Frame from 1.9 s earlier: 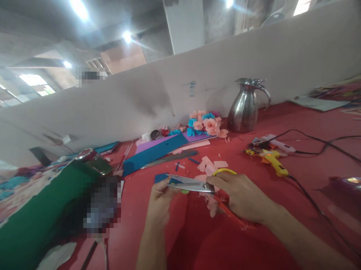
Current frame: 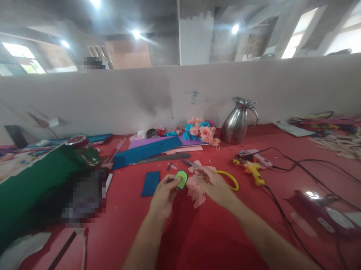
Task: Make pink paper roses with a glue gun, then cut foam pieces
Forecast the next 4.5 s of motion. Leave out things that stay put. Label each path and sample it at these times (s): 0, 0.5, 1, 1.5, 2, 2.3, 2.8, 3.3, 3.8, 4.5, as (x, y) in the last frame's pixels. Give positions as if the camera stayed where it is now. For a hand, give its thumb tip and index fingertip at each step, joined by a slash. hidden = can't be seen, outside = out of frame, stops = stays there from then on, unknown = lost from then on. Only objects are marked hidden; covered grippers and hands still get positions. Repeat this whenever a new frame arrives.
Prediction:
scissors with yellow and red handles: (205, 173) (205, 173) (205, 173) (205, 173) (204, 168) (192, 182) (190, 184) (191, 185) (195, 182) (191, 186)
green petal template stacked on blue piece: (182, 179) (191, 182) (188, 182) (182, 181) (171, 178) (167, 179) stops
left hand: (182, 178)/(176, 181) (189, 182)/(189, 177) (191, 182)/(189, 180) (184, 178)/(182, 177) (170, 174)/(168, 175) (167, 174)/(163, 174) (170, 178)/(165, 174) (170, 176)/(166, 176) (167, 175)/(164, 176) (168, 176)/(163, 175)
right hand: (196, 177)/(193, 174) (194, 175)/(194, 182) (190, 184)/(191, 185) (212, 181)/(209, 177) (213, 178)/(211, 163) (194, 202)/(194, 177) (195, 196)/(193, 183) (195, 196)/(192, 186) (199, 192)/(194, 184) (195, 197)/(192, 189)

